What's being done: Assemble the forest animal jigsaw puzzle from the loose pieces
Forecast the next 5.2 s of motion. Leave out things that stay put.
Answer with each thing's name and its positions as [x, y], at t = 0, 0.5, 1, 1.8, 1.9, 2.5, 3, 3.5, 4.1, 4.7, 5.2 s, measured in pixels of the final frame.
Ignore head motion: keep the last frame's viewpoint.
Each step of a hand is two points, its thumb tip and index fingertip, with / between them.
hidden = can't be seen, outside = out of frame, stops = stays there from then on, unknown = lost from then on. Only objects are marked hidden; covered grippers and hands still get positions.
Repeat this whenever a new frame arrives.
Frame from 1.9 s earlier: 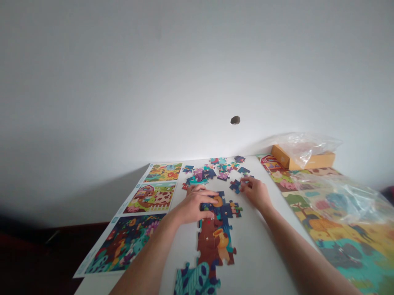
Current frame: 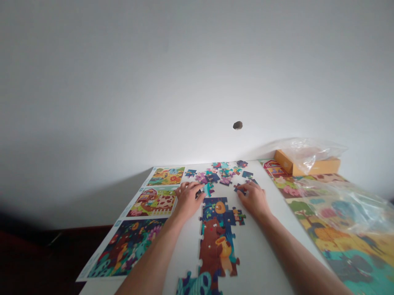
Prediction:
teal leaf-patterned puzzle piece: [207, 188] [201, 182] [199, 187] [200, 185] [199, 180] [199, 180] [199, 180] [199, 180] hidden hidden hidden
dark blue puzzle piece with red flower: [192, 194] [192, 194] [192, 194] [192, 194] [192, 194] [192, 194] [194, 191] [193, 188] [194, 185] [198, 189] [197, 189]
left hand: [203, 193]/[205, 186] [197, 185]/[198, 181] [196, 189]/[196, 182] [198, 189]/[196, 180] [197, 187]/[194, 179] [189, 181]/[188, 177] [200, 193]/[200, 185] [198, 191]/[193, 177] [199, 187]/[195, 174] [202, 194]/[202, 181] [201, 194]/[202, 179]
right hand: [240, 191]/[237, 189] [238, 192]/[235, 189] [237, 193]/[235, 191] [237, 194]/[235, 192] [237, 193]/[235, 192] [237, 193]/[235, 191] [225, 218]/[221, 203] [228, 217]/[222, 203] [227, 215]/[223, 202] [229, 213]/[224, 199] [232, 198]/[230, 193]

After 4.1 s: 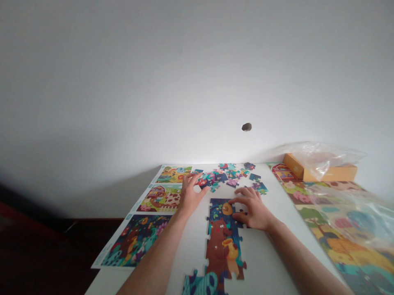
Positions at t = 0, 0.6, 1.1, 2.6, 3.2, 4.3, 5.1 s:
red and teal puzzle piece: hidden hidden hidden [215, 195] [207, 191] [220, 202] [215, 200]
dark blue puzzle piece with red flower: [203, 184] [206, 189] [205, 189] [202, 194] stops
left hand: [206, 186]/[202, 174] [208, 194]/[209, 181] [208, 193]/[208, 179] [206, 189]/[213, 187] [205, 186]/[201, 197] [215, 197]/[214, 203] [211, 193]/[210, 201]
right hand: [234, 216]/[230, 203] [235, 214]/[230, 200] [238, 200]/[236, 195] [220, 199]/[222, 188] [221, 212]/[220, 194] [227, 203]/[225, 193] [222, 203]/[218, 189]

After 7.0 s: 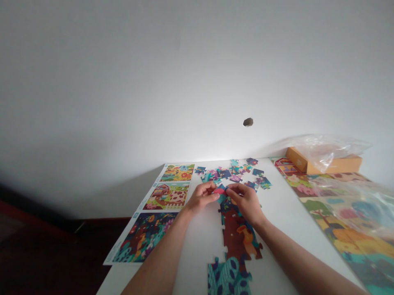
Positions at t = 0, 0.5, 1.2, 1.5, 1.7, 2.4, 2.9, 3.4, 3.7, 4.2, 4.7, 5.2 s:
partly assembled forest puzzle section: [238, 233] [238, 233] [238, 233] [239, 231] [238, 226] stops
red and teal puzzle piece: [220, 191] [221, 191] [239, 171] [252, 164] [251, 165] [216, 232] stops
left hand: [220, 194]/[216, 195] [217, 189]/[217, 184] [226, 208]/[228, 196] [230, 228]/[236, 209] [228, 223]/[235, 207] [220, 200]/[225, 199] stops
right hand: [228, 189]/[226, 190] [225, 202]/[222, 182] [241, 179]/[246, 167] [252, 170]/[258, 163] [250, 170]/[255, 164] [222, 248]/[221, 221] [221, 247]/[219, 223] [223, 230]/[219, 222] [222, 229]/[211, 237] [221, 233]/[212, 239] [219, 238]/[210, 243] [220, 237]/[210, 242]

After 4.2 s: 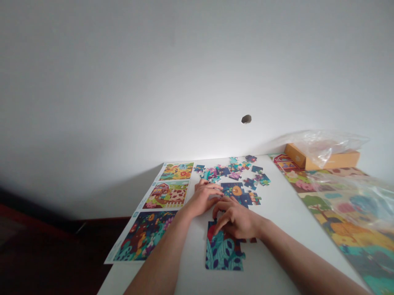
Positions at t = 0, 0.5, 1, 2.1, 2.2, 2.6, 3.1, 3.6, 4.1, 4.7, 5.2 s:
dark blue puzzle piece with red flower: hidden hidden hidden [207, 186] [207, 186] [208, 186] [212, 189] [220, 190] [216, 201] [215, 215] [215, 217]
left hand: [222, 197]/[224, 196] [222, 198]/[224, 196] [221, 197]/[224, 196] [211, 191]/[207, 184] [211, 191]/[207, 186] [211, 191]/[206, 184] [215, 190]/[215, 183] [217, 187]/[219, 184] [217, 197]/[217, 194] [217, 212]/[214, 207] [218, 211]/[215, 205]
right hand: [221, 229]/[212, 236] [219, 235]/[210, 240] [220, 234]/[210, 239] [233, 195]/[227, 192] [233, 195]/[227, 192] [233, 194]/[227, 192] [228, 194]/[224, 182] [229, 188]/[225, 184] [225, 199]/[221, 194] [224, 210]/[221, 208] [223, 209]/[222, 207]

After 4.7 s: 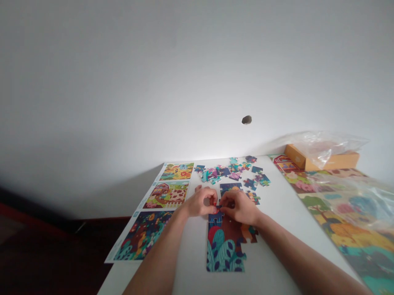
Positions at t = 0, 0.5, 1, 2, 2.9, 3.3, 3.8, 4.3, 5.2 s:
left hand: [217, 212]/[214, 207] [218, 211]/[215, 205] [217, 212]/[215, 206] [217, 213]/[221, 211] [217, 214]/[219, 213] [209, 188]/[209, 179] [209, 190]/[210, 181] [219, 205]/[225, 202] [218, 207]/[226, 203]
right hand: [224, 210]/[221, 208] [223, 209]/[222, 207] [222, 210]/[222, 208] [232, 207]/[226, 211] [232, 213]/[223, 218] [231, 212]/[221, 215] [249, 183]/[252, 173] [248, 177]/[249, 174] [251, 170]/[250, 165]

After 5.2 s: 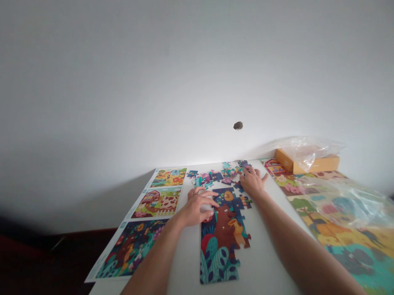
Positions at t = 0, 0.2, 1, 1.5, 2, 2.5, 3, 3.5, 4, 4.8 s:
dark purple puzzle piece with red spot: [243, 164] [243, 164] [244, 166] [214, 191] [206, 191] [205, 194] [210, 195] [214, 191] [212, 195] [208, 206]
left hand: [211, 213]/[218, 209] [211, 213]/[219, 208] [211, 213]/[219, 208] [213, 196]/[214, 182] [206, 189]/[208, 183] [203, 188]/[206, 185] [208, 191]/[210, 187] [209, 191]/[209, 189] [208, 193]/[209, 186] [205, 203]/[208, 201]
right hand: [243, 175]/[243, 170] [243, 175]/[244, 171] [249, 172]/[248, 171] [224, 194]/[219, 193] [245, 181]/[245, 181] [242, 181]/[239, 179] [216, 194]/[216, 195] [220, 187]/[222, 190] [217, 192]/[220, 194] [214, 203]/[216, 203]

